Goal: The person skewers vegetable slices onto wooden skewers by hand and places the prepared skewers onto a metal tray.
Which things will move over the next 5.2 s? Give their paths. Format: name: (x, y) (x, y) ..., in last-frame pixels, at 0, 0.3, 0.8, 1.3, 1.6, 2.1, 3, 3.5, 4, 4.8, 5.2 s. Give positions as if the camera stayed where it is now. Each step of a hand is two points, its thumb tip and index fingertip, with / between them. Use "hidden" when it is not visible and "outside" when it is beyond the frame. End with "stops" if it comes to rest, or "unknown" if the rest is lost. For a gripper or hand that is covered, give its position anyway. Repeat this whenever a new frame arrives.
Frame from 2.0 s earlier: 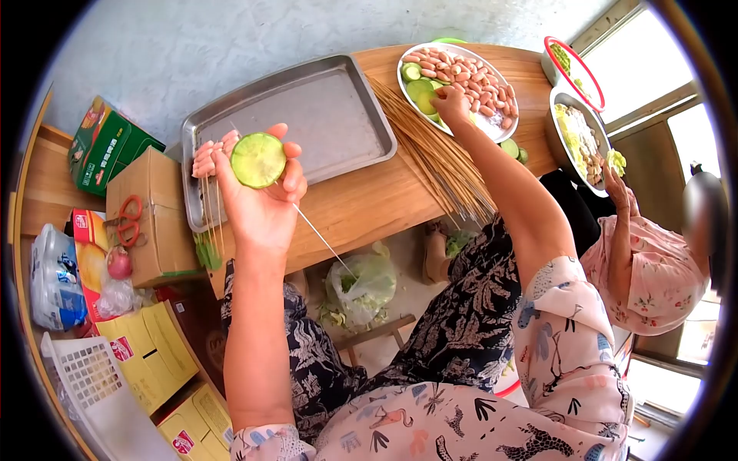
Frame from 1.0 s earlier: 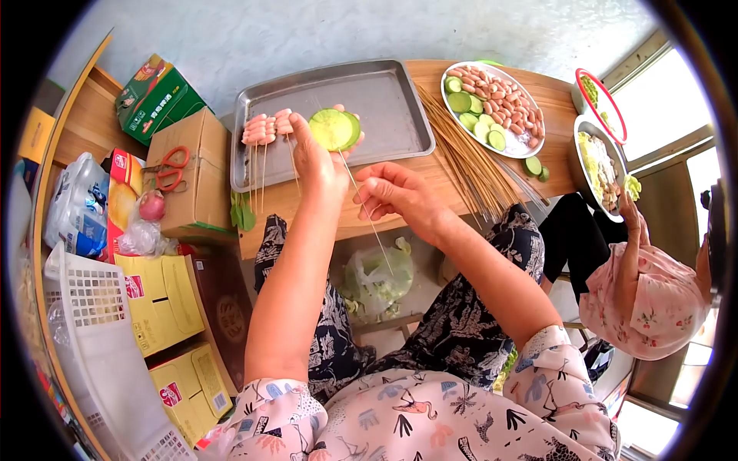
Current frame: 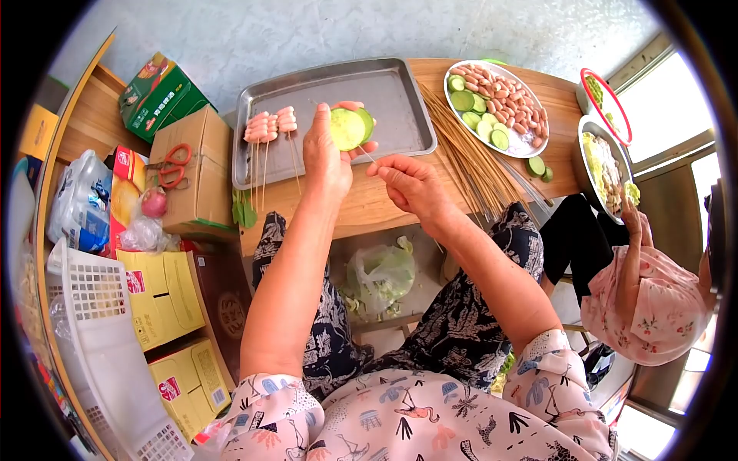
large green zucchini slice: (345, 129) (345, 130) (357, 135) (373, 136) (357, 149) (350, 164) stops
green zucchini slice: (366, 124) (367, 127) (335, 118) (305, 111) (292, 100) (285, 105) (286, 107) (285, 107) (285, 106) (285, 108) (291, 108)
thin skewer: (391, 180) (389, 183) (394, 182) (408, 177) (389, 183) (383, 196) (382, 198) (381, 198) (380, 201) stops
left hand: (322, 106)/(353, 107) (320, 107)/(354, 109) (325, 113)/(365, 113) (287, 107)/(299, 86) (267, 100)/(290, 77) (259, 103)/(293, 83) (257, 104)/(293, 85) (258, 105)/(292, 86) (260, 105)/(295, 83) (260, 107)/(297, 87) (269, 108)/(307, 86)
right hand: (383, 169)/(372, 175) (381, 170)/(370, 178) (380, 159)/(370, 169) (399, 161)/(388, 171) (388, 174)/(377, 186) (381, 186)/(370, 199) (377, 187)/(367, 200) (376, 189)/(366, 199) (375, 191)/(365, 203) stops

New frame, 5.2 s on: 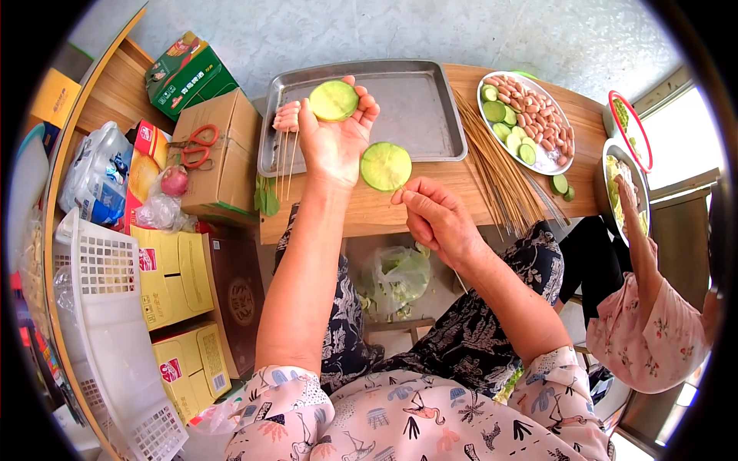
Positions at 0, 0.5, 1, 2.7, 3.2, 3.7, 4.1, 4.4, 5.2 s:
large green zucchini slice: (385, 166) (382, 149) (372, 163) (377, 168) (377, 168) (380, 165) (390, 152) (388, 150) (368, 149)
green zucchini slice: (333, 100) (352, 106) (324, 103) hidden (320, 99) (330, 100) (364, 110) (363, 110) (341, 109)
thin skewer: (412, 204) (409, 192) (402, 202) (409, 207) (409, 207) (409, 206) (417, 193) (416, 193) (398, 183)
left hand: (310, 97)/(352, 80) (330, 98)/(373, 86) (298, 99)/(341, 80) unknown
right hand: (408, 192)/(398, 202) (406, 177)/(396, 187) (399, 188)/(388, 200) (405, 192)/(394, 205) (404, 195)/(394, 204) (406, 191)/(395, 202) (415, 178)/(404, 186) (411, 177)/(400, 187) (402, 187)/(392, 195)

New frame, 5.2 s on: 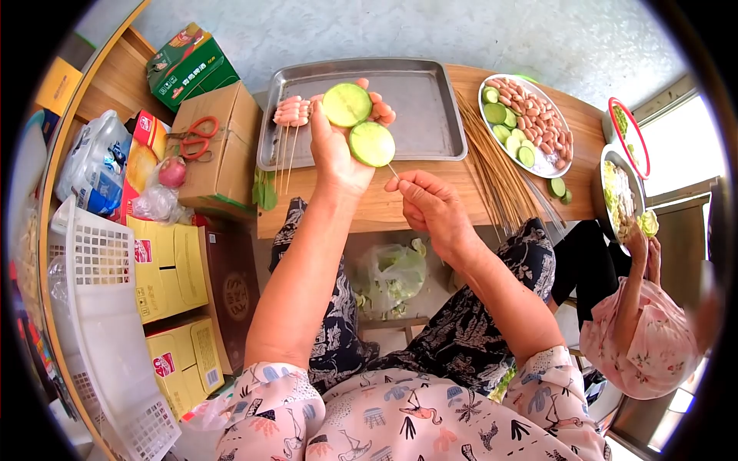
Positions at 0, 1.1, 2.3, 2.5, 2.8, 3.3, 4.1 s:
large green zucchini slice: (371, 144) (380, 148) (375, 121) (369, 113) (357, 109) (338, 112) hidden
green zucchini slice: (346, 104) (355, 104) (368, 104) (362, 95) (354, 97) (342, 96) (346, 96)
thin skewer: (400, 180) (406, 180) (363, 133) (358, 125) (338, 118) (310, 125) hidden
left hand: (327, 96)/(366, 84) (332, 96)/(381, 88) (386, 119)/(400, 110) (382, 115)/(397, 110) (380, 110)/(397, 108) (380, 106)/(398, 106) (369, 98)/(381, 96)
right hand: (404, 184)/(394, 191) (401, 175)/(391, 184) (384, 140)/(380, 150) (373, 128)/(370, 138) (356, 115)/(352, 123) (342, 120)/(338, 127) (504, 178)/(504, 177)

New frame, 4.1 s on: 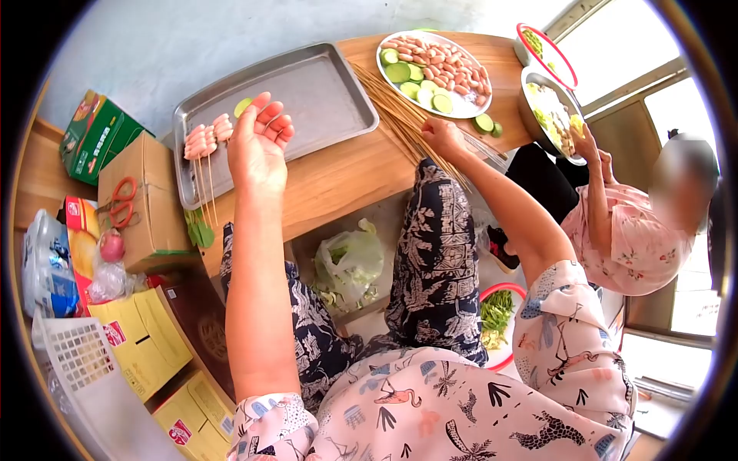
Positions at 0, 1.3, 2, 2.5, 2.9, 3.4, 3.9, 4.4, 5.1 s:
thin skewer: hidden hidden (450, 143) (439, 138) (461, 119) (457, 116) (392, 114) (390, 134) (360, 167)
thick green zucchini slice: (443, 104) (443, 104) (443, 104) (443, 104) (443, 104) (438, 102) (342, 94) (272, 95) (241, 98)
left hand: (254, 105)/(267, 98) (282, 99)/(293, 92) (287, 100)/(301, 95) (298, 98)/(312, 93) (294, 99)/(308, 96) (306, 97)/(317, 94) (300, 94)/(334, 93) (247, 90)/(281, 71) (212, 95)/(252, 72)
right hand: (424, 132)/(425, 131) (414, 140)/(418, 139) (422, 134)/(425, 134) (412, 123)/(412, 125) (442, 99)/(451, 95) (438, 105)/(448, 100) (358, 83)/(356, 86) (374, 96)/(351, 102) (353, 161)/(332, 177)

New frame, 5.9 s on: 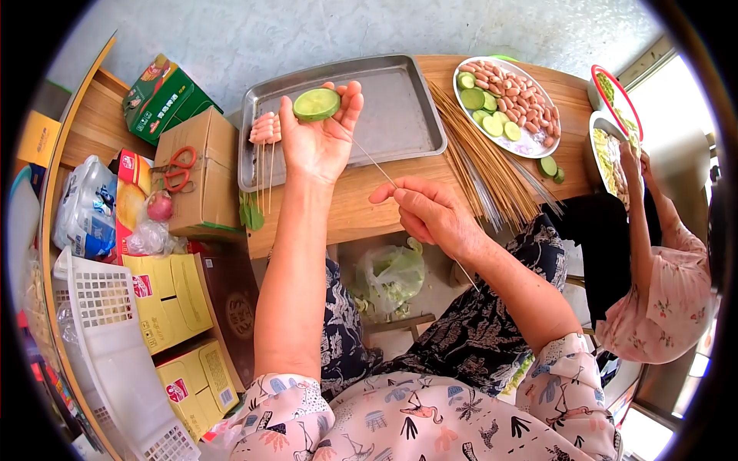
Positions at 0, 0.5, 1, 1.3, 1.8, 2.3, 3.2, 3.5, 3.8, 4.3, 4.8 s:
thin skewer: (412, 197) (406, 199) (401, 201) (397, 196) (393, 192) (390, 190) (406, 172) (388, 162) (371, 156) (385, 148) (384, 138)
thick green zucchini slice: (316, 104) (316, 103) (318, 106) (322, 111) (331, 117) (336, 122) (380, 117) (358, 111) (351, 105) (377, 102) (363, 93)
pale zucchini slice: (492, 126) (492, 126) (492, 126) (492, 126) (492, 126) (492, 126) (492, 126) (492, 126) (492, 126) (491, 124) (406, 130)
left hand: (287, 97)/(331, 86) (286, 96)/(329, 84) (293, 98)/(333, 85) (300, 101)/(339, 87) (315, 106)/(348, 95) (319, 110)/(356, 101) (360, 110)/(399, 114) (369, 126)/(378, 120) (359, 120)/(372, 116) (381, 120)/(395, 117) (370, 110)/(379, 99)

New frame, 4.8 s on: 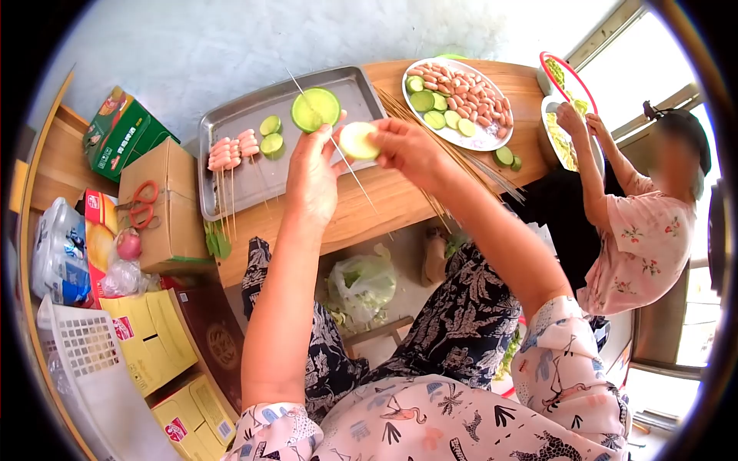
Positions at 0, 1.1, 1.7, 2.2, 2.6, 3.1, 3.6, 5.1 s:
thin skewer: (339, 151) (383, 138) (346, 189) (342, 198) (342, 197) (342, 200) (341, 201) (333, 200)
thick green zucchini slice: (316, 111) (347, 102) (300, 153) (297, 172) (298, 173) (300, 173) (301, 175) (295, 172)
pale zucchini slice: (360, 141) (295, 147) (232, 138) (234, 140) (232, 139) (232, 141) (233, 144) (240, 148)
left hand: (323, 126)/(331, 114) (277, 122)/(303, 106) (211, 134)/(239, 105) (212, 134)/(239, 105) (214, 134)/(238, 105) (216, 131)/(242, 107) (220, 131)/(245, 109) (225, 133)/(260, 113)
right hand: (372, 133)/(370, 133) (379, 139)/(376, 146) (349, 192)/(333, 195) (345, 204)/(330, 207) (344, 203)/(330, 208) (344, 207)/(332, 210) (345, 210)/(336, 213) (336, 209)/(328, 208)

